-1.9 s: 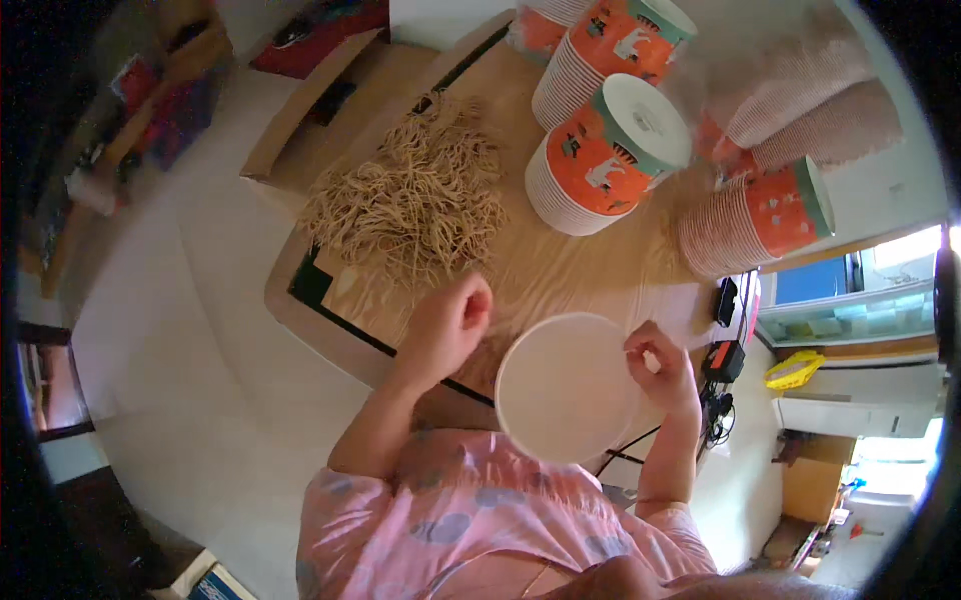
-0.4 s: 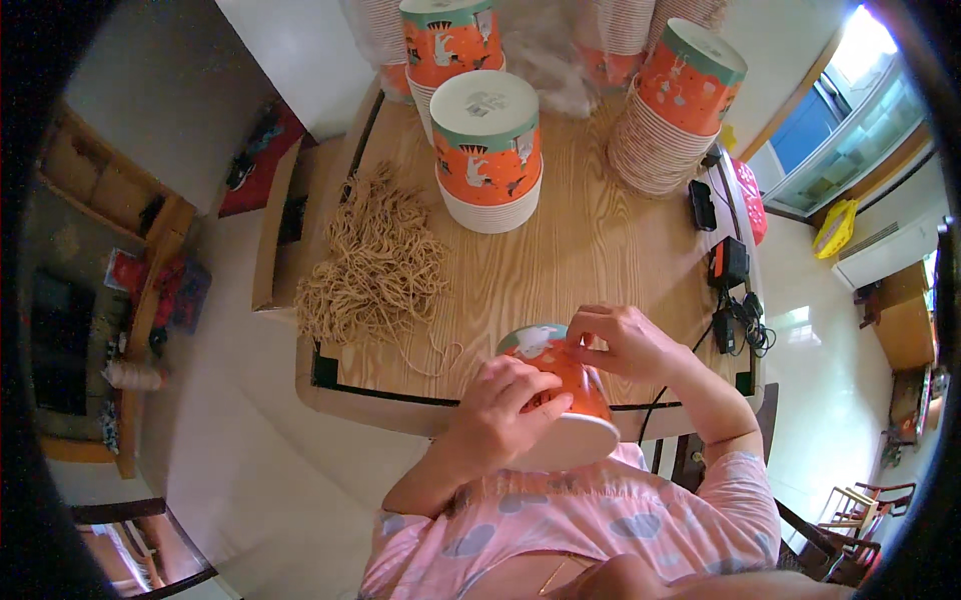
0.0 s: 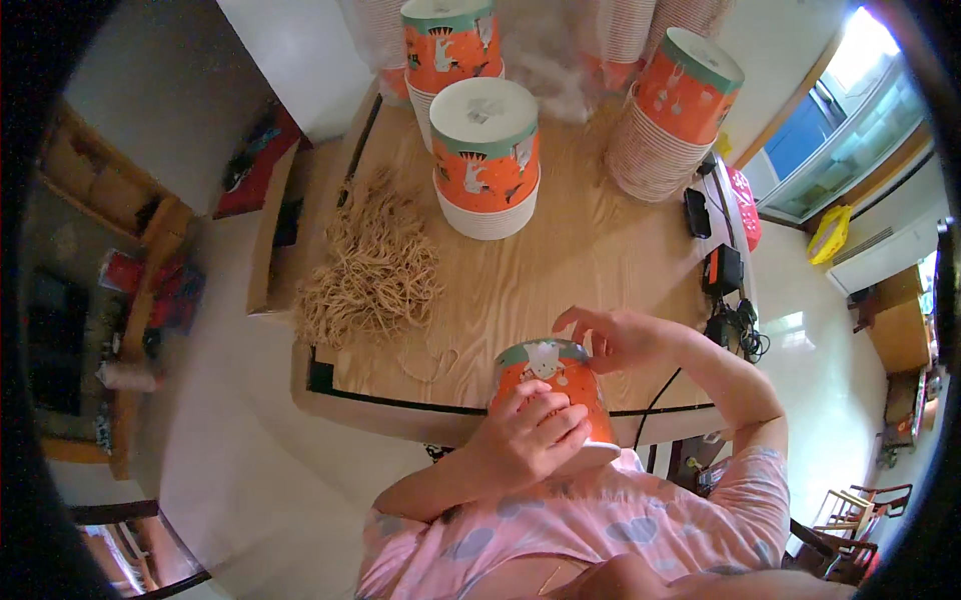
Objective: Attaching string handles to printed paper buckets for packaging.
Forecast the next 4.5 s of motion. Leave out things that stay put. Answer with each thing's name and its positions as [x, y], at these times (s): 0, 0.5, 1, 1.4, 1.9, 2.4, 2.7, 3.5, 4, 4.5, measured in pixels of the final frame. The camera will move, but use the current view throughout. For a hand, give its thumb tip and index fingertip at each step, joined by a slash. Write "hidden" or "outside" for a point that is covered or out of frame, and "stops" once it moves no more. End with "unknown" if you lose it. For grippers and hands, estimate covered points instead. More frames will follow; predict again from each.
orange printed paper bucket: [550, 402] [654, 159] [723, 42] [706, 49] [698, 69] [689, 76] [683, 79] stops
left hand: [563, 447]/[577, 428] [534, 345]/[536, 324] [533, 343]/[527, 329] stops
right hand: [589, 368]/[563, 333] [750, 210]/[733, 161] [809, 73]/[801, 52] [780, 70]/[767, 44] [770, 84]/[760, 64] [762, 75]/[755, 66] [753, 72]/[747, 63] [747, 71]/[742, 66] [744, 72]/[742, 70] [741, 77]/[742, 76]

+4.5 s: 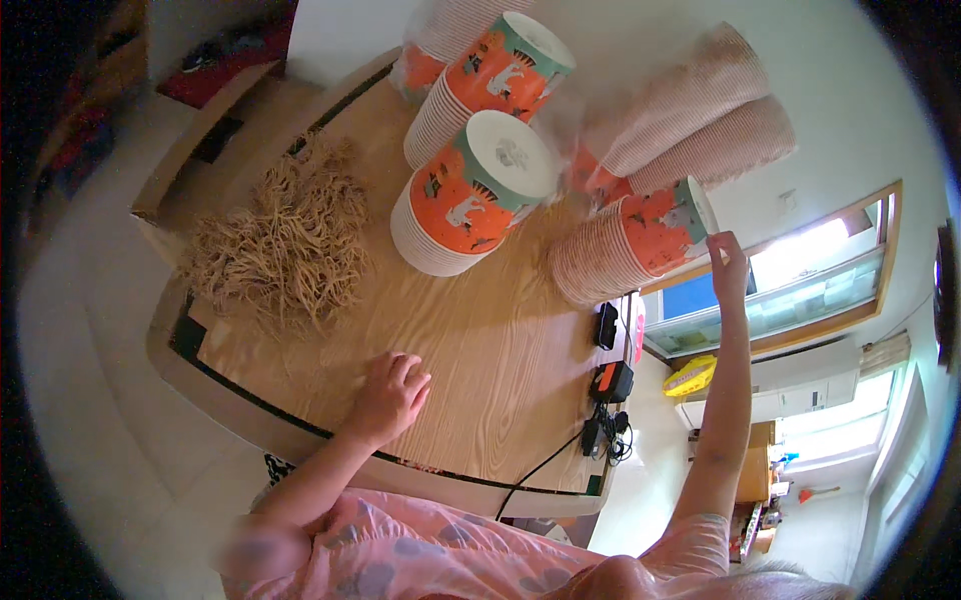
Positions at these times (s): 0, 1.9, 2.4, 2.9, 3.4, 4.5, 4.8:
orange printed paper bucket: [667, 225] [729, 256] stops
orange printed paper bucket: [480, 181] [478, 180] [484, 182] [603, 110] [451, 338] [456, 423] [459, 441]
left hand: [425, 392]/[424, 379] [431, 303]/[441, 280] [434, 296]/[440, 277] [436, 300]/[446, 281] [352, 304]/[371, 299] [423, 456]/[442, 441] [440, 463]/[442, 433]
right hand: [712, 240]/[712, 240] [511, 209]/[520, 192] [513, 199]/[519, 190] [686, 164]/[684, 151] [509, 378]/[497, 366] [494, 429]/[513, 389] [486, 454]/[496, 436]

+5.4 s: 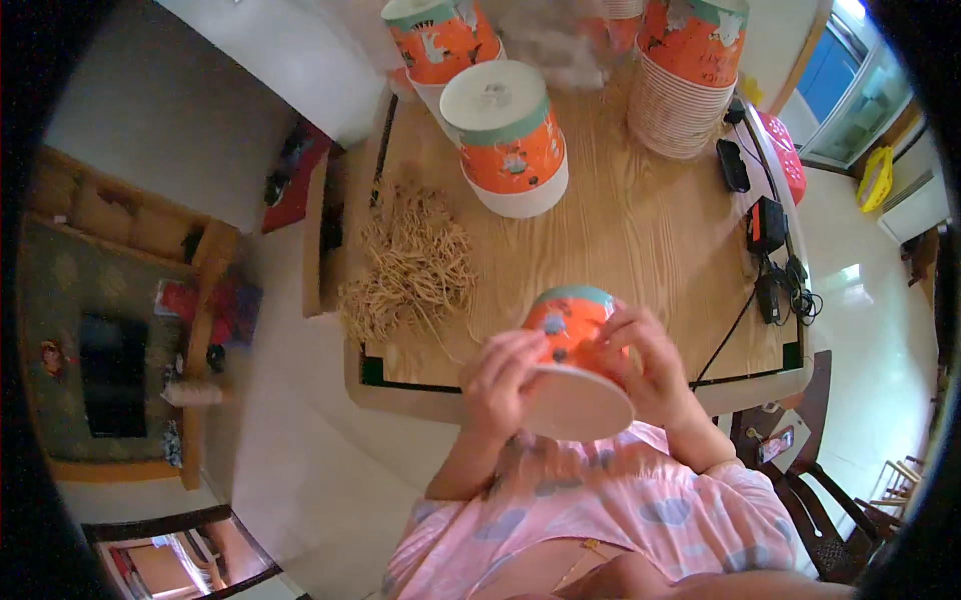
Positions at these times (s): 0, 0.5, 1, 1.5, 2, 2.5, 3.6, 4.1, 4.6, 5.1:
orange printed paper bucket: [574, 361] [562, 306] stops
tan string handle: hidden hidden hidden [458, 338] [545, 372] [551, 323] [555, 368] [556, 382] [559, 372] [542, 401]
left hand: [550, 361]/[539, 341] [523, 262]/[505, 260] [458, 351]/[455, 349] [475, 339]/[468, 340] [532, 380]/[526, 368] [494, 335]/[485, 323] [566, 379]/[558, 352] [555, 365]/[555, 356] [560, 364]/[559, 350] [548, 345]/[546, 338]
right hand: [613, 361]/[617, 352] [609, 393]/[608, 387] [613, 378]/[611, 358] [647, 334]/[646, 328] [565, 372]/[562, 342] [608, 319]/[612, 310] [571, 375]/[575, 361] [580, 355]/[590, 343] [579, 359]/[584, 350] [579, 271]/[584, 249]

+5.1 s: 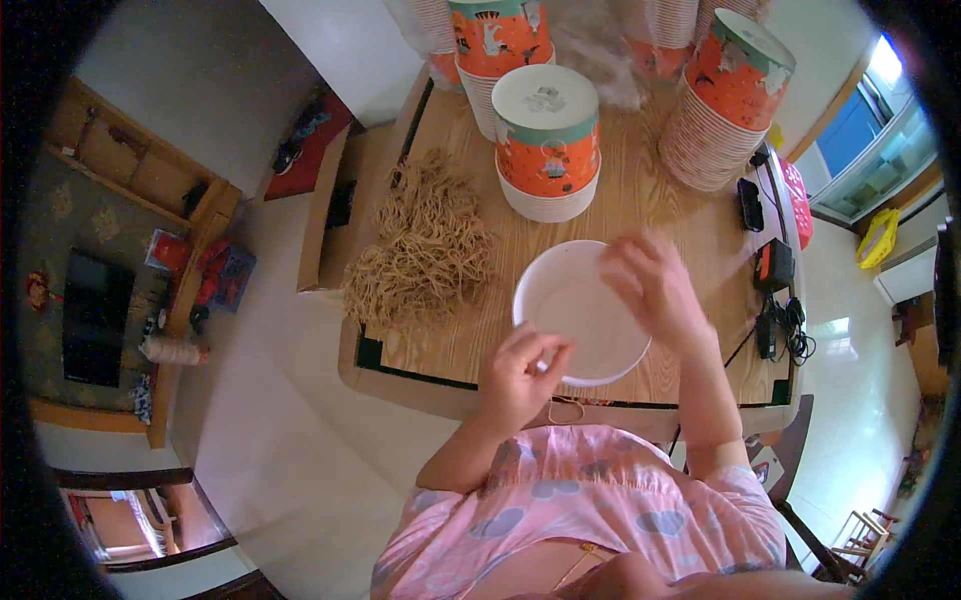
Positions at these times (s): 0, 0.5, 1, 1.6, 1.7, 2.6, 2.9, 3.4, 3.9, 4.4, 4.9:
orange printed paper bucket: [581, 312] [550, 350] [551, 351] [549, 351] [550, 351] [549, 351] [549, 353] [592, 367] [602, 365] [610, 367] [608, 370]
tan string handle: [557, 402] [484, 339] [495, 326] [500, 321] [500, 320] [500, 321] [501, 318] [601, 286] [609, 276] stops
left hand: [569, 348]/[569, 341] [572, 322]/[567, 319] [582, 314]/[577, 310] [586, 313]/[582, 311] [586, 313]/[582, 311] [589, 313]/[583, 310] [587, 315]/[586, 302] [593, 297]/[579, 288] [604, 282]/[608, 283] [604, 288]/[608, 287] [603, 291]/[604, 289]
right hand: [607, 282]/[615, 261] [614, 343]/[616, 299] [622, 315]/[618, 300] [612, 309]/[604, 302] [611, 309]/[604, 301] [607, 307]/[601, 303] [613, 299]/[610, 299] [611, 275]/[610, 274] [604, 250]/[602, 253] [605, 264]/[609, 269] [601, 258]/[623, 279]

